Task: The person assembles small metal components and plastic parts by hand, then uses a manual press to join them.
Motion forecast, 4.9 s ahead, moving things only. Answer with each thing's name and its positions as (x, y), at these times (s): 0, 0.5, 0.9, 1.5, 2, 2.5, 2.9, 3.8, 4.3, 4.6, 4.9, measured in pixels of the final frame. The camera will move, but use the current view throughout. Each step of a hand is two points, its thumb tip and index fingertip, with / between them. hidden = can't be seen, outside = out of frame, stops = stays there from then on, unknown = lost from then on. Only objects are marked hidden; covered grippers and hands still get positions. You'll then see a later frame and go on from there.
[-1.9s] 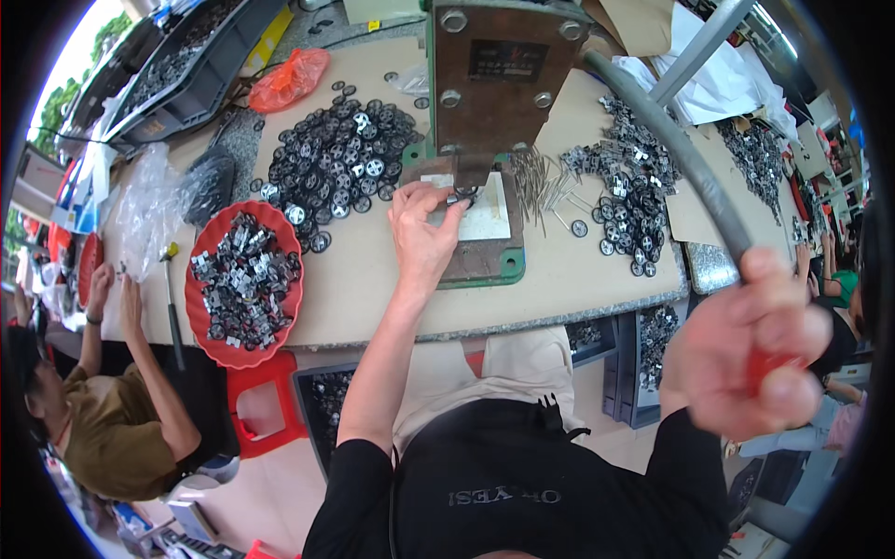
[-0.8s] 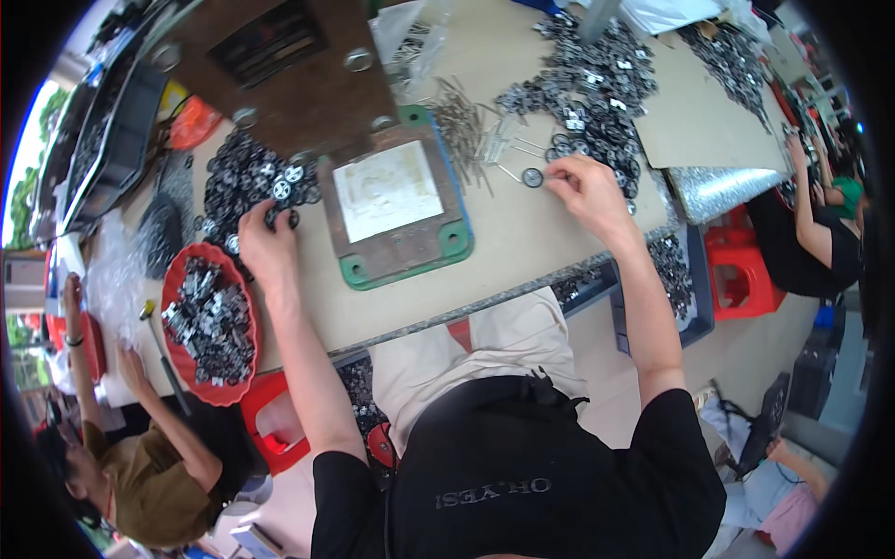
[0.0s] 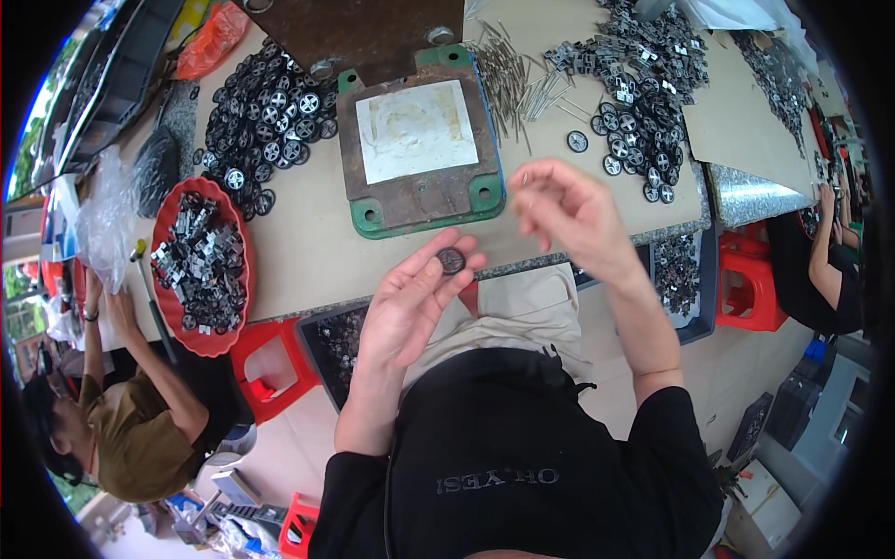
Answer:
black toy wheel: (449, 260) (470, 256) (487, 259) (484, 250) (485, 251) (486, 253) (491, 239) (489, 236) (484, 243) (484, 248) (488, 249)
thin steel axle: hidden (481, 247) (499, 257) (499, 240) (502, 241) (505, 243) (516, 226) (514, 222) (507, 232) (508, 242) (511, 248)
grey toy gearbox: hidden hidden hidden hidden hidden (619, 71) (566, 155) (543, 193) (548, 217) (551, 235) (549, 251)
left hand: (434, 259)/(453, 232) (456, 263)/(468, 228) (477, 270)/(485, 231) (467, 252)/(480, 223) unknown
right hand: (530, 196)/(517, 184) (494, 247)/(492, 239) (513, 260)/(512, 248) (591, 133)/(590, 119) (608, 125)/(612, 109) (615, 74)/(626, 72) (585, 160)/(563, 149) (557, 200)/(539, 182) (541, 227)/(537, 207) (546, 242)/(540, 225) (545, 245)/(538, 231)

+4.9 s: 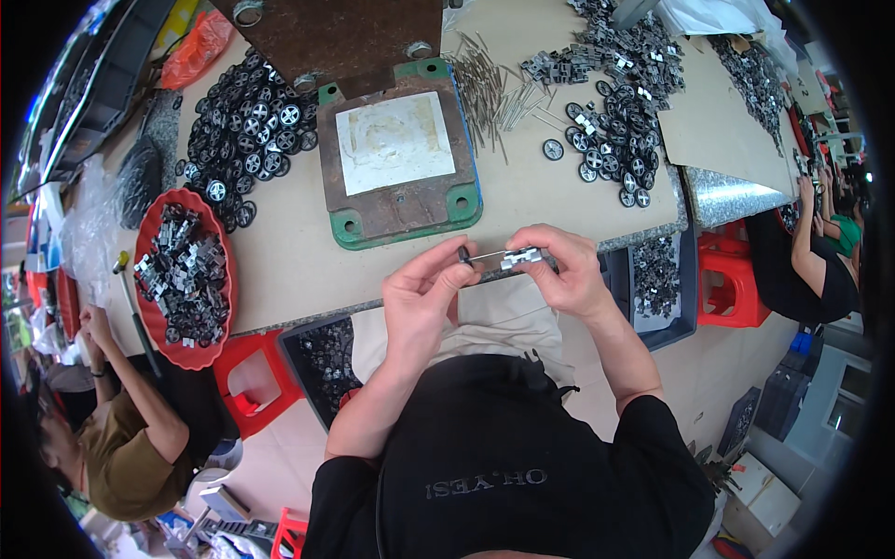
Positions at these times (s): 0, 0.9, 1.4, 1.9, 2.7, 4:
black toy wheel: (464, 257) hidden hidden hidden hidden (384, 135)
thin steel axle: (487, 256) (485, 232) (496, 235) (491, 236) (495, 242) hidden
grey toy gearbox: (524, 257) (470, 244) (476, 244) (471, 247) (477, 251) (378, 130)
black toy wheel with silver spokes: (552, 150) (552, 158) (513, 218) (524, 200) (507, 234) (373, 115)
left hand: (468, 272)/(459, 241) (449, 256)/(459, 233) (455, 254)/(461, 231) (452, 255)/(455, 234) (458, 260)/(459, 237) (376, 151)/(359, 136)
right hand: (520, 251)/(513, 238) (556, 163)/(550, 144) (516, 225)/(506, 206) (529, 212)/(523, 190) (518, 244)/(494, 217) (491, 193)/(487, 166)

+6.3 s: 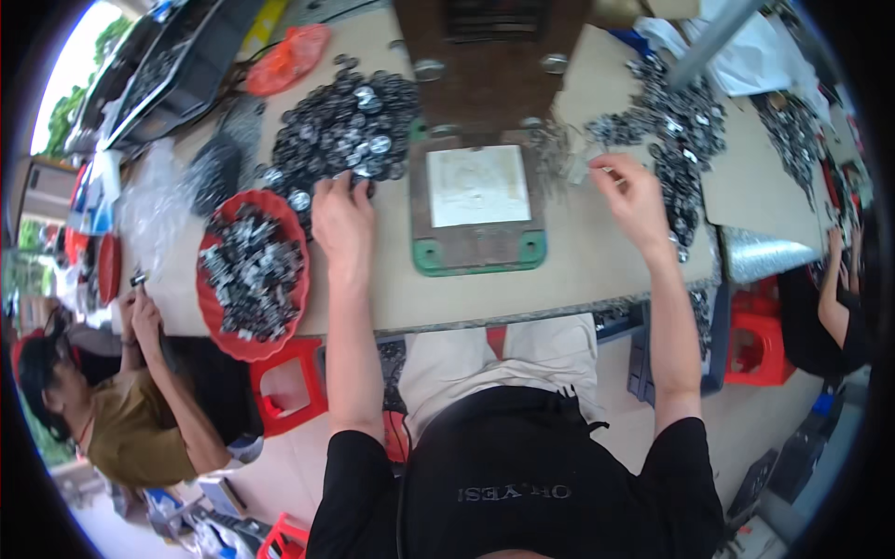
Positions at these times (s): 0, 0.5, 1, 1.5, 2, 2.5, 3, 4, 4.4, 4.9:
black toy wheel: (361, 187) (399, 256) (479, 291) (506, 296) (508, 295) (513, 296) (520, 293) stops
thin steel axle: hidden hidden (559, 214) (520, 284) (519, 292) (526, 292) (539, 287) (545, 274) stops
grey toy gearbox with silver clip: (637, 184) (637, 184) (637, 184) (637, 184) (637, 184) (637, 184) (639, 183) (572, 255) (574, 255) (571, 263)
left hand: (351, 184)/(338, 175) (395, 251)/(398, 230) (466, 294)/(482, 269) (496, 299)/(506, 274) (499, 303)/(506, 273) (507, 304)/(515, 279) (512, 299)/(521, 273) (525, 293)/(523, 264) (524, 291)/(522, 263) (521, 297)/(516, 264)
right hand: (606, 166)/(603, 156) (579, 205)/(581, 204) (566, 232)/(562, 224) (534, 275)/(528, 270) (534, 293)/(533, 285) (536, 294)/(534, 287) (639, 176)/(648, 160) (585, 257)/(564, 241) (587, 256)/(568, 242) (572, 265)/(563, 255)

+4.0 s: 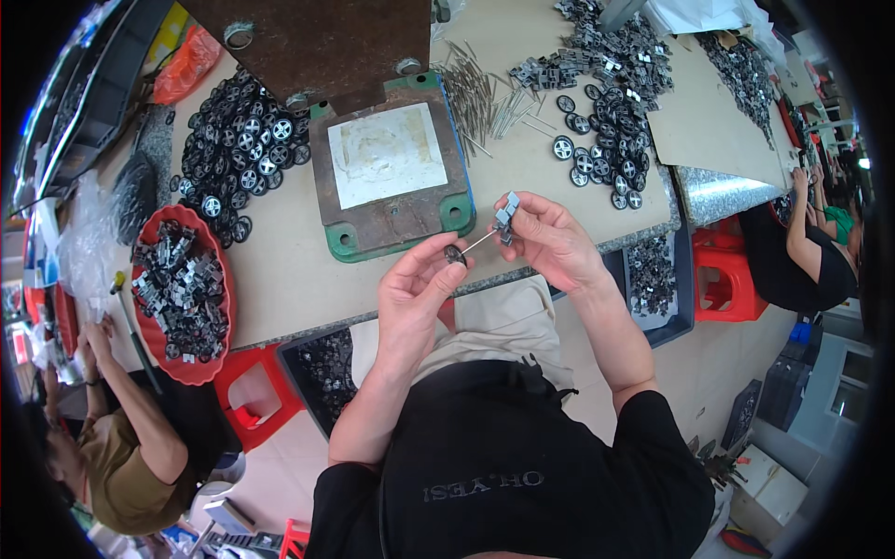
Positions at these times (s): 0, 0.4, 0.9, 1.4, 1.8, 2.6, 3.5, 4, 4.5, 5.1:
thin steel axle: (478, 242) (478, 239) (472, 244) (473, 256) (480, 250) (486, 275) (496, 251) (493, 250) (491, 251) (491, 230)
grey toy gearbox with silver clip: (506, 217) (508, 216) (506, 226) (501, 236) (481, 251) (469, 263) (477, 261) (474, 262) (471, 259) (474, 246)
grey toy gearbox: hidden hidden hidden hidden hidden (549, 71) (513, 230) (506, 231) (504, 233) (502, 206)
left hand: (457, 266)/(452, 234) (456, 264)/(450, 232) (455, 271)/(443, 235) (454, 274)/(449, 242) (467, 269)/(458, 234) (450, 265)/(458, 244) (469, 268)/(468, 247) (469, 270)/(465, 244) stops
right hand: (522, 216)/(495, 201) (523, 215)/(500, 201) (508, 228)/(496, 217) (499, 244)/(491, 236) (481, 263)/(476, 240) (557, 76)/(554, 57) (523, 221)/(509, 217) (515, 224)/(506, 218) (503, 248)/(493, 214) (498, 221)/(495, 189)

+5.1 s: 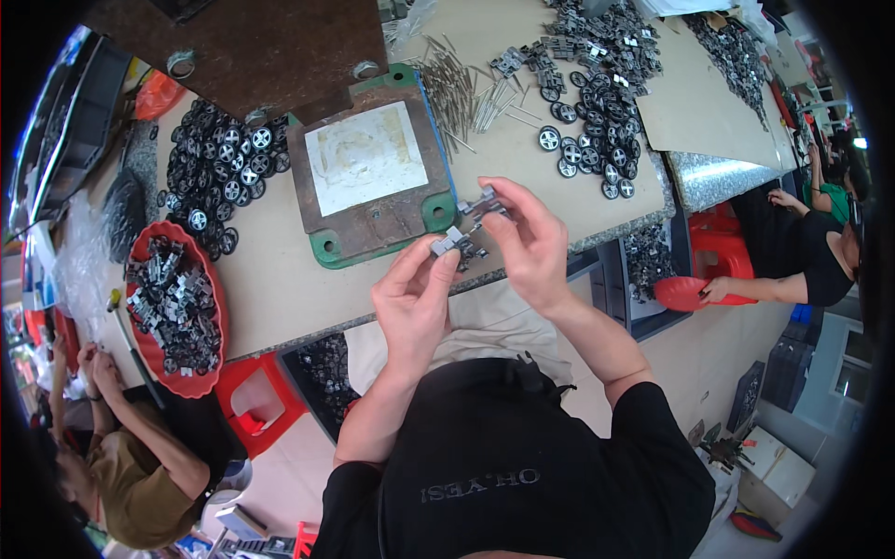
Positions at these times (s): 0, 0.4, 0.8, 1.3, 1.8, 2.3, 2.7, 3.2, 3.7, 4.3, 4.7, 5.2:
black toy wheel: hidden hidden hidden hidden hidden hidden hidden (451, 281) (457, 271) (466, 281) (472, 288) (478, 295)
thin steel axle: (474, 229) (488, 232) (624, 186) (481, 204) (481, 204) (481, 204) (481, 204) (481, 204) (481, 204) (494, 240) (492, 253) (489, 264)
grey toy gearbox with silver clip: (457, 247) (469, 249) (365, 258) (432, 272) (435, 261) (437, 262) (449, 259) (544, 188) stops
grey toy gearbox: (484, 204) (505, 207) (641, 151) (486, 182) (486, 182) (486, 182) (486, 182) (486, 182) (491, 171) (504, 212) (500, 223) (501, 177)
left hand: (452, 259)/(446, 242) (461, 259)/(455, 236) (370, 272)/(366, 253) (416, 275)/(423, 256) (416, 268)/(425, 244) (422, 275)/(425, 245) (433, 275)/(432, 245) (445, 277)/(452, 254) (463, 278)/(463, 253) (479, 262)/(485, 257) (481, 268)/(487, 266) (477, 280)/(484, 280)
right hand: (481, 220)/(476, 187) (514, 212)/(513, 177) (622, 162)/(613, 131) (548, 147)/(543, 123) (492, 232)/(475, 197) (454, 273)/(439, 245) (463, 272)/(452, 245) (550, 196)/(550, 171) (504, 192)/(497, 160) (516, 236)/(511, 196) (505, 238)/(490, 221) (503, 180)/(500, 161)

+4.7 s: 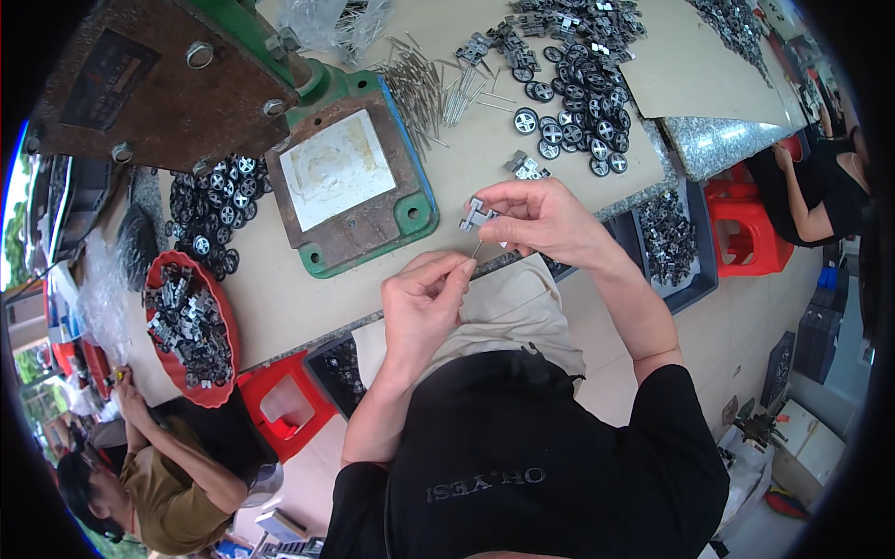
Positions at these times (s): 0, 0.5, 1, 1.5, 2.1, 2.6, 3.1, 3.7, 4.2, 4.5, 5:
black toy wheel: (462, 284) (470, 291) (456, 266) (450, 260) (452, 258) (456, 258) (452, 260) (447, 256) (445, 257) (448, 264) (443, 265)
thin steel axle: (477, 247) (477, 259) (459, 255) (460, 255) (461, 252) (467, 251) (473, 244) (470, 240) (469, 241) stops
grey toy gearbox with silver clip: (527, 168) (527, 168) (527, 168) (527, 168) (527, 168) (527, 168) (527, 168) (503, 213) (498, 216) stops
grey toy gearbox: (480, 217) (478, 169) (462, 164) stops
left hand: (468, 264)/(475, 260) (466, 277)/(475, 275) (447, 263)/(458, 245) (441, 266)/(442, 229) (442, 264)/(443, 229) (446, 268)/(443, 233) (448, 269)/(448, 237) (446, 268)/(439, 235) (450, 270)/(440, 237) stops
right hand: (487, 232)/(472, 215) (483, 171)/(477, 152) (473, 252)/(465, 248) (471, 242)/(459, 243) (471, 248)/(461, 244) (472, 248)/(465, 248) (490, 235)/(487, 223) (517, 207)/(498, 194) (513, 210)/(495, 198) (505, 218)/(489, 209) (505, 213)/(490, 208)

